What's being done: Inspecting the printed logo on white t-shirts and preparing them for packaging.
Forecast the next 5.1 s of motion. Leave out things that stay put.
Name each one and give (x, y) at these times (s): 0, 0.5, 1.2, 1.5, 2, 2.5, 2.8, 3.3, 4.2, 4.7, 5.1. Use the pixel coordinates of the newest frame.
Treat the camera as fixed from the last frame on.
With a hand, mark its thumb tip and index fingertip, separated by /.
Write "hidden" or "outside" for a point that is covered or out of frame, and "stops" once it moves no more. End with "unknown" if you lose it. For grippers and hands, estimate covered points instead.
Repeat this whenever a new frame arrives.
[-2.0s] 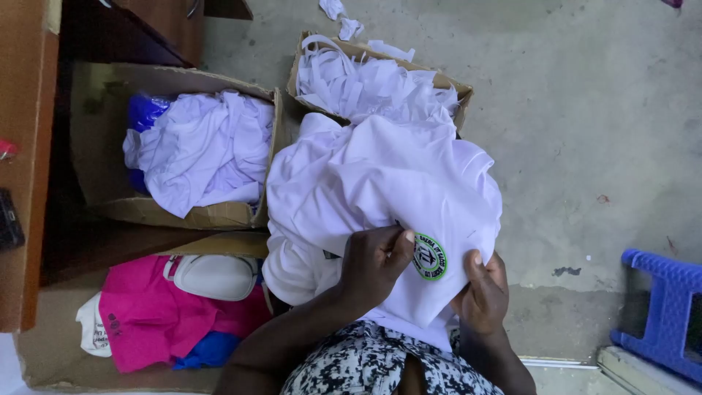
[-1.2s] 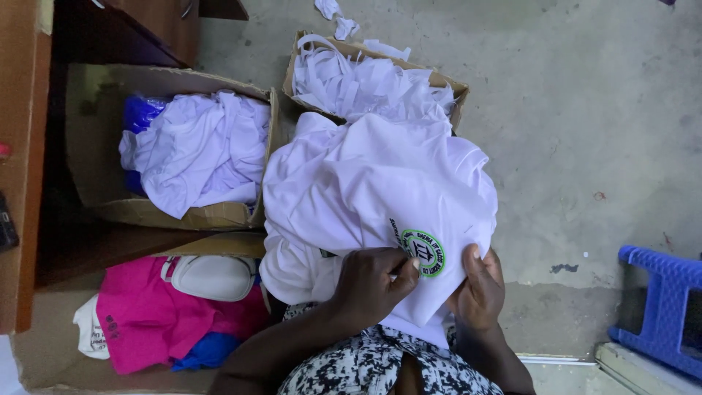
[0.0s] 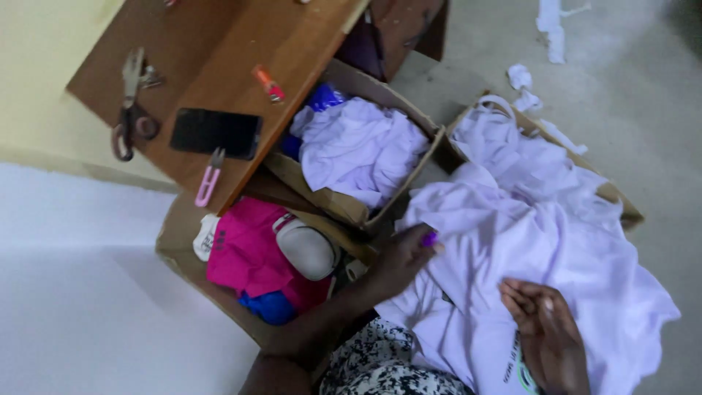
white t-shirt with green round logo: (543, 291) (534, 277) (529, 271) (531, 287) (468, 241) (527, 284) (536, 290) (537, 311) (541, 309) (540, 304) (524, 303)
purple lighter: (428, 239) (223, 130) (216, 137) (216, 137) (216, 137) (216, 137) (216, 137) (216, 137) hidden hidden hidden
pink thread snips: (209, 179) (209, 179) (328, 178) (317, 172) (487, 361) (489, 314) (502, 351) (521, 350) (558, 349) stops
left hand: (435, 248)/(428, 241) (226, 131)/(205, 112) (342, 183)/(326, 172) (319, 176)/(320, 175) (500, 389)/outside (484, 323)/(503, 284) (466, 330)/(521, 343) (480, 253)/(475, 253) (520, 361)/(532, 311) (517, 347)/(540, 329) (515, 348)/(543, 331)
right hand: (543, 302)/(522, 292) (466, 329)/(455, 315) (468, 310)/(451, 310) (495, 328)/(475, 330) (520, 299)/(518, 275) (662, 372)/(599, 354) (603, 379)/(602, 354) outside/(596, 367) (550, 373)/(556, 360) (554, 372)/(565, 360) (547, 374)/(560, 361)

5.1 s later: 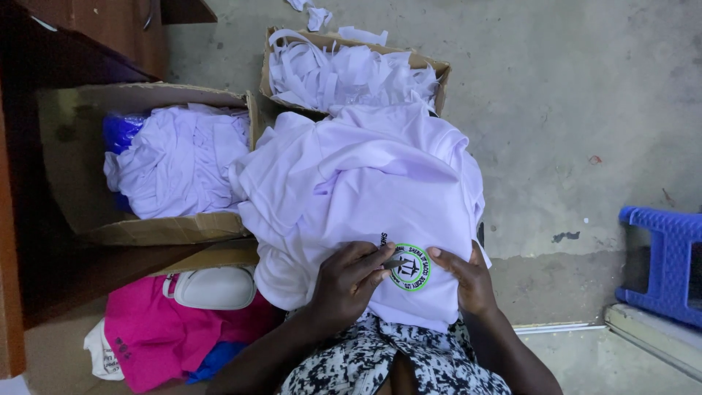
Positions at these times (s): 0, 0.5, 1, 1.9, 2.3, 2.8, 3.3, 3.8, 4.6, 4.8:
pink thread snips: (387, 266) (388, 262) (390, 259) (386, 267) (385, 267) (381, 266) (385, 264) (383, 271) (398, 276) (401, 276)
left hand: (384, 269)/(390, 243) (381, 263)/(394, 242) (385, 263)/(396, 237) (382, 273)/(386, 249) (385, 272)/(385, 248) (379, 272)/(379, 251) (383, 272)/(380, 252) (383, 273)/(381, 253) (393, 285)/(397, 257) (395, 284)/(400, 256)
right hand: (433, 258)/(439, 239) (437, 261)/(445, 236) (430, 257)/(438, 239) (429, 269)/(428, 258) (426, 266)/(428, 252) (431, 268)/(434, 253) (429, 268)/(438, 236) (432, 263)/(437, 232) (426, 253)/(430, 227) (425, 252)/(433, 222)

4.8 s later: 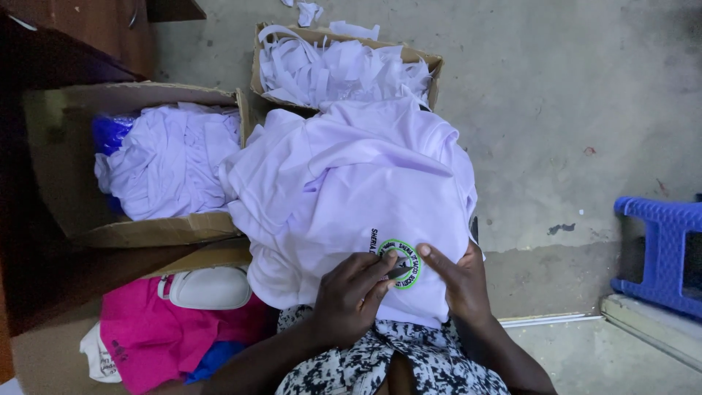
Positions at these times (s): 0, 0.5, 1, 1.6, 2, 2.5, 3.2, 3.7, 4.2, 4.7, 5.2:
pink thread snips: (395, 273) (396, 272) (393, 271) (396, 276) (396, 273) (393, 275) (394, 275) (398, 269) (393, 257) stops
left hand: (389, 282)/(393, 253) (388, 281)/(393, 253) (385, 277)/(388, 254) (387, 282)/(395, 257) (385, 282)/(398, 254) (386, 278)/(398, 257) (387, 277)/(395, 260) (393, 270)/(397, 255) (388, 263)/(397, 242) (387, 260)/(397, 243) (387, 256)/(394, 248)
right hand: (419, 248)/(427, 217) (415, 248)/(421, 224) (413, 253)/(418, 231) (417, 249)/(421, 228) (415, 248)/(422, 222) (415, 252)/(419, 229) (416, 253)/(420, 232) (432, 250)/(431, 238) (413, 241)/(422, 247) stops

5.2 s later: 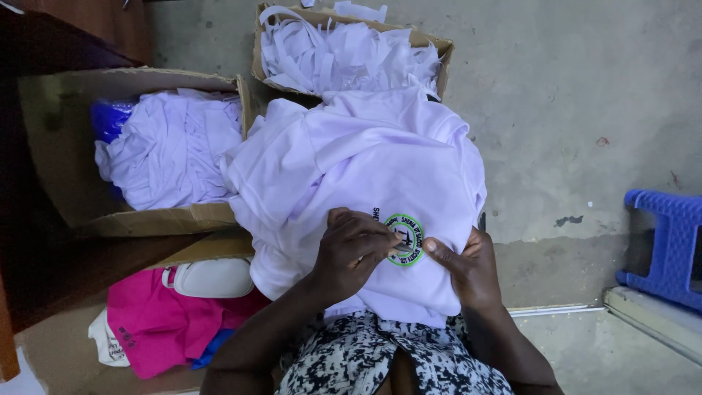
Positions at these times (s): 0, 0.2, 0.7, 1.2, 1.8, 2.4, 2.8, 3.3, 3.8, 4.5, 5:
pink thread snips: (396, 247) (400, 246) (401, 246) (400, 246) (402, 249) (396, 258) (392, 259) (396, 272) (393, 270) stops
left hand: (393, 247)/(401, 239) (394, 248)/(401, 237) (394, 247)/(404, 235) (395, 247)/(405, 235) (396, 248)/(408, 241) (393, 264)/(391, 243) (393, 267)/(384, 252) (398, 278)/(389, 259) (400, 279)/(388, 259) (399, 281)/(391, 258) (397, 284)/(389, 260)
right hand: (418, 235)/(429, 242) (419, 237)/(430, 244) (419, 234)/(429, 236) (419, 235)/(427, 236) (420, 237)/(430, 240) (426, 247)/(424, 220) (428, 245)/(425, 220) (423, 248)/(424, 229) stops

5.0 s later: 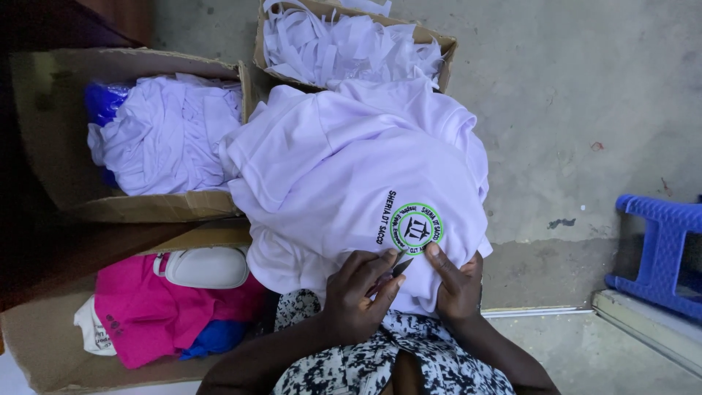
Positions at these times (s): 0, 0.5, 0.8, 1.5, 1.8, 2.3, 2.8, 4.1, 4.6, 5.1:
right hand: (429, 245)/(429, 218) (431, 243)/(428, 213) (431, 244)/(430, 214) (432, 245)/(434, 211) (433, 244)/(435, 210) (434, 245)/(436, 212) (434, 245)/(436, 214) (435, 246)/(436, 215) (435, 247)/(437, 212) (436, 248)/(443, 212)

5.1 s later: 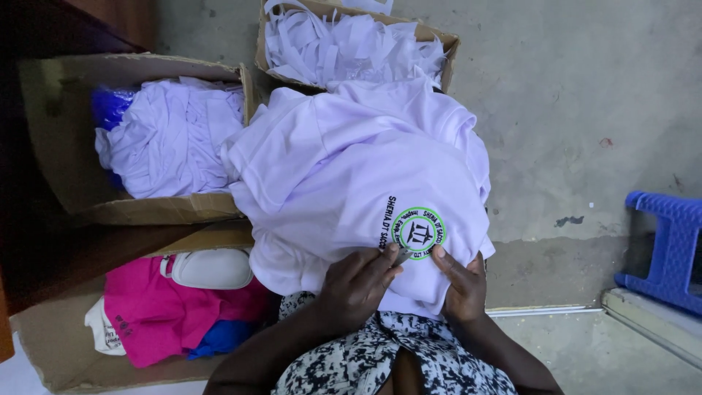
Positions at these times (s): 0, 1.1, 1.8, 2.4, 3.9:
pink thread snips: (398, 260) (397, 266) (397, 264) (395, 265) (385, 236)
left hand: (398, 267)/(395, 248) (399, 274)/(394, 249) (398, 273)/(395, 248) (398, 273)/(395, 247) (382, 240)/(388, 218)
right hand: (435, 248)/(443, 212) (436, 264)/(444, 236) (436, 256)/(443, 215) (436, 253)/(444, 213) (432, 252)/(423, 214)

